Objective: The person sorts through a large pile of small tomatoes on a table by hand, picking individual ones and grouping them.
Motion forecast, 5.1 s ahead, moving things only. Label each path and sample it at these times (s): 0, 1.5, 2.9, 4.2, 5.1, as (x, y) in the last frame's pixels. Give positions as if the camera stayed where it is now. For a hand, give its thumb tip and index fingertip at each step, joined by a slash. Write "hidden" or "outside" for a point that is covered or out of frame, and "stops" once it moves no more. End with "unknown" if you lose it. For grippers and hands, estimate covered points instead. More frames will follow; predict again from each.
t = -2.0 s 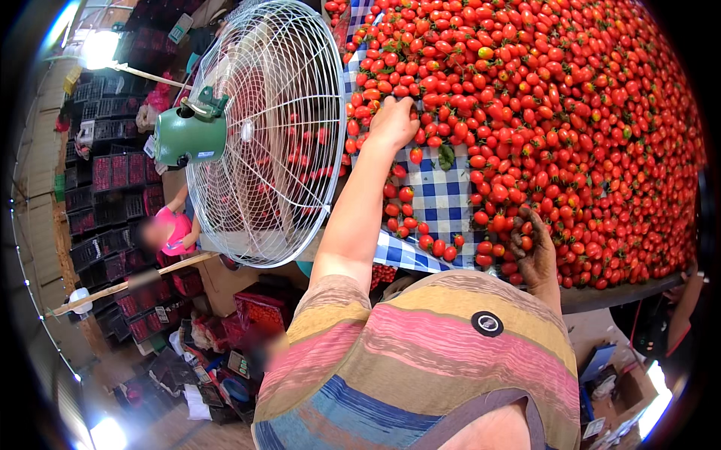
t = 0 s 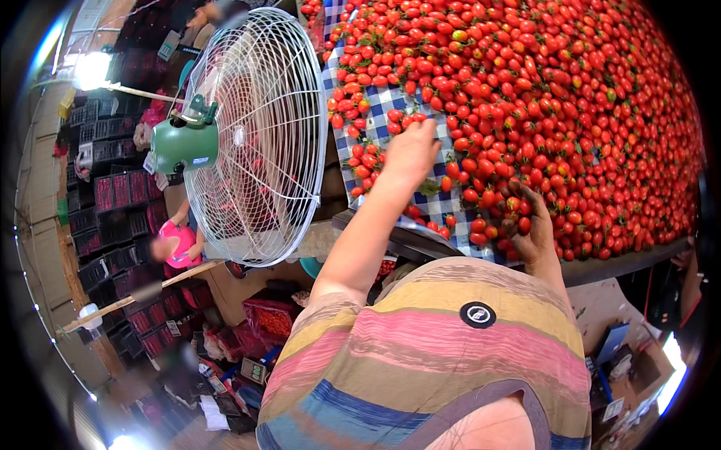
handful of small red tomatoes: hidden hidden hidden (502, 217) (554, 199)
left hand: (436, 148)/(427, 137) (429, 167)/(425, 139) (433, 203)/(436, 168) (479, 207)/(481, 171) (392, 166)/(389, 145)
right hand: (525, 188)/(511, 183) (527, 188)/(506, 182) (501, 217)/(501, 201) (510, 184)/(489, 186) (565, 183)/(551, 177)

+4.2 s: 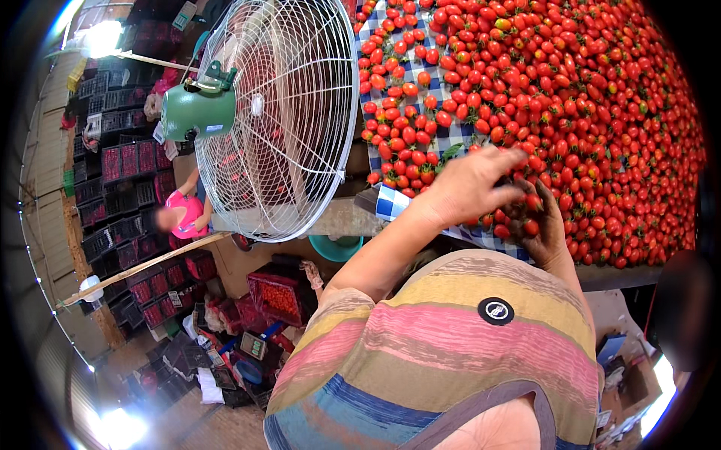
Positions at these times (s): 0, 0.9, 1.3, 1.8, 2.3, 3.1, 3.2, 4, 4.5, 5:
handful of small red tomatoes: (530, 211) (580, 199) (582, 203) (578, 206) (571, 206) (570, 205) (569, 203) (563, 207) (557, 205) (615, 269)
left hand: (510, 199)/(515, 162) (420, 147)/(418, 125) (420, 95)/(413, 79) (491, 13)/outside (422, 109)/(410, 94) (475, 96)/(469, 73) (488, 97)/(483, 72) (557, 186)/(565, 169) (478, 65)/(468, 43) (479, 62)/(474, 45)
right hand: (540, 179)/(518, 178) (592, 185)/(580, 177) (595, 189)/(582, 181) (588, 189)/(576, 184) (581, 186)/(569, 183) (581, 184)/(569, 182) (580, 183)/(566, 180) (572, 181)/(540, 167) (575, 183)/(551, 172) (634, 261)/(627, 247)

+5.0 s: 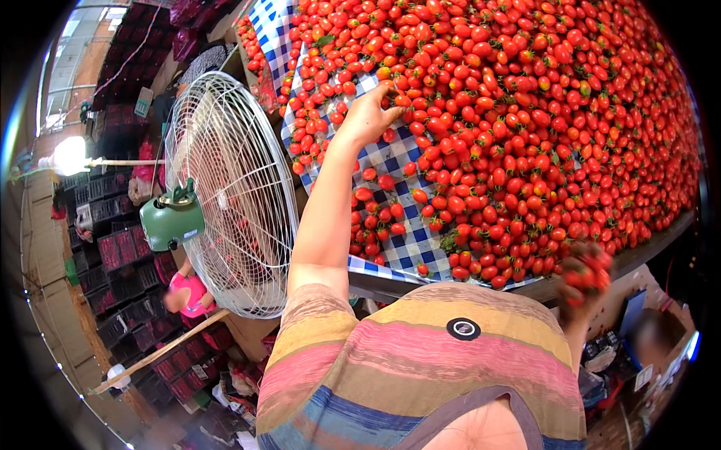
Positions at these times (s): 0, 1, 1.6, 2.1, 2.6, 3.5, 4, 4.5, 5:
handful of small red tomatoes: hidden hidden (499, 207) (501, 204) (494, 210) (508, 212) (508, 207) (614, 311) hidden
left hand: (401, 112)/(393, 93) (434, 110)/(430, 87) (455, 125)/(444, 94) (432, 140)/(428, 129) (486, 161)/(480, 134) (340, 73)/(326, 62) (420, 224)/(404, 187) (407, 203)/(395, 173) (486, 186)/(484, 152)
right hand: (606, 261)/(595, 251) (514, 189)/(506, 183) (510, 180)/(488, 178) (510, 181)/(489, 180) (514, 182)/(482, 178) (527, 185)/(503, 189) (527, 177)/(502, 180) (631, 308)/(627, 291) (598, 305)/(598, 297)

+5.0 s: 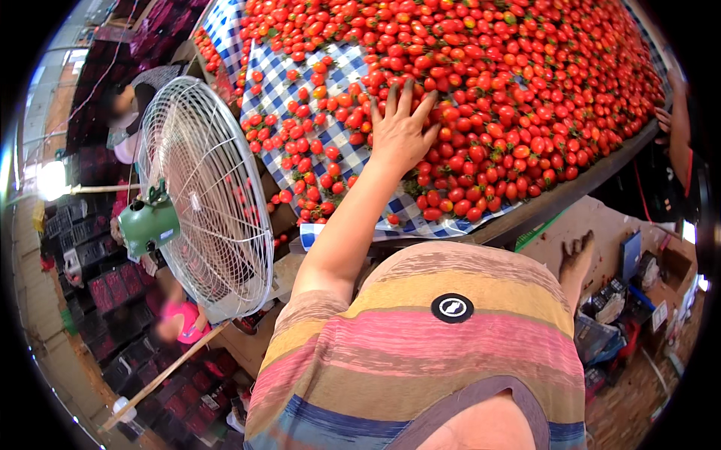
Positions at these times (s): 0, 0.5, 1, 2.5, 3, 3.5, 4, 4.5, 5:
handful of small red tomatoes: hidden hidden hidden hidden hidden (461, 158) (462, 140) (471, 144) (536, 160)
left hand: (439, 125)/(430, 94) (461, 202)/(466, 168) (385, 117)/(381, 110) (445, 225)/(447, 211) (371, 145)/(363, 135) (395, 136)/(399, 121) (452, 138)/(445, 116) (308, 141)/(284, 134) (318, 67)/(311, 62)
right hand: (591, 235)/(589, 231) (504, 117)/(505, 100) (496, 126)/(497, 111) (478, 119)/(462, 118) (476, 123)/(461, 121) (470, 129)/(456, 125) (474, 123)/(448, 125) (481, 124)/(458, 122) (557, 154)/(538, 139)

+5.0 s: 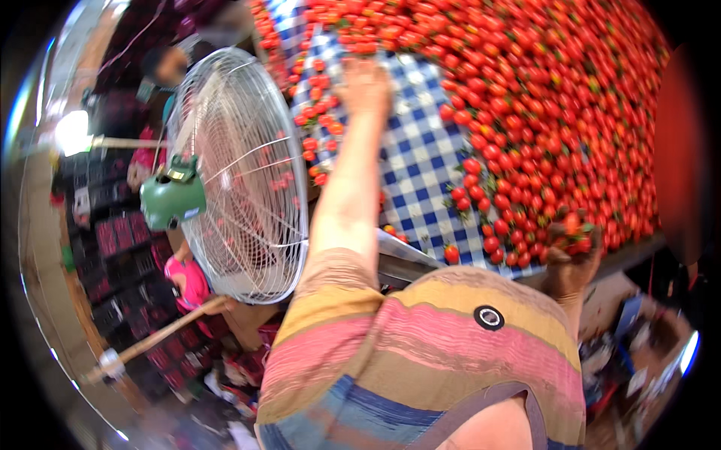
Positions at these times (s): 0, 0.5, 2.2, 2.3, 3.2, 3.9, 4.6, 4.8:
left hand: (389, 73)/(381, 64) (393, 199)/(385, 172) (429, 163)/(419, 130) (420, 168)/(409, 136) (409, 248)/(413, 234) (417, 242)/(419, 210) (411, 158)/(390, 119) (388, 154)/(387, 140)
right hand: (595, 235)/(584, 216) (611, 298)/(614, 289) (548, 261)/(559, 206) (549, 264)/(561, 209) (548, 266)/(561, 236) (466, 177)/(459, 144) (516, 222)/(519, 184) (514, 223)/(517, 191)

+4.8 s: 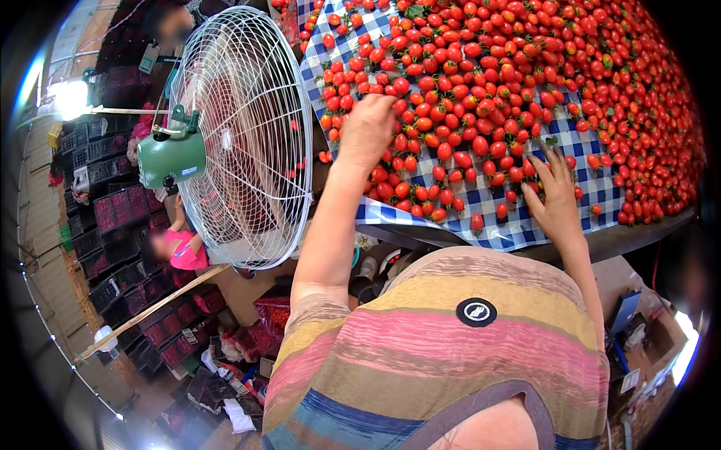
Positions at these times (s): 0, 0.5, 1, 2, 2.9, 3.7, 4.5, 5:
left hand: (395, 111)/(394, 97) (459, 149)/(461, 113) (438, 129)/(428, 92) (464, 145)/(467, 128) (430, 110)/(426, 100) (383, 125)/(368, 99) (376, 175)/(372, 152) (377, 148)/(371, 139)
right hand: (527, 188)/(530, 154) (501, 181)/(501, 170) (507, 175)/(506, 165) (515, 161)/(491, 163) (528, 156)/(508, 154) (537, 156)/(518, 155) (529, 157)/(514, 157) (530, 160)/(512, 159)

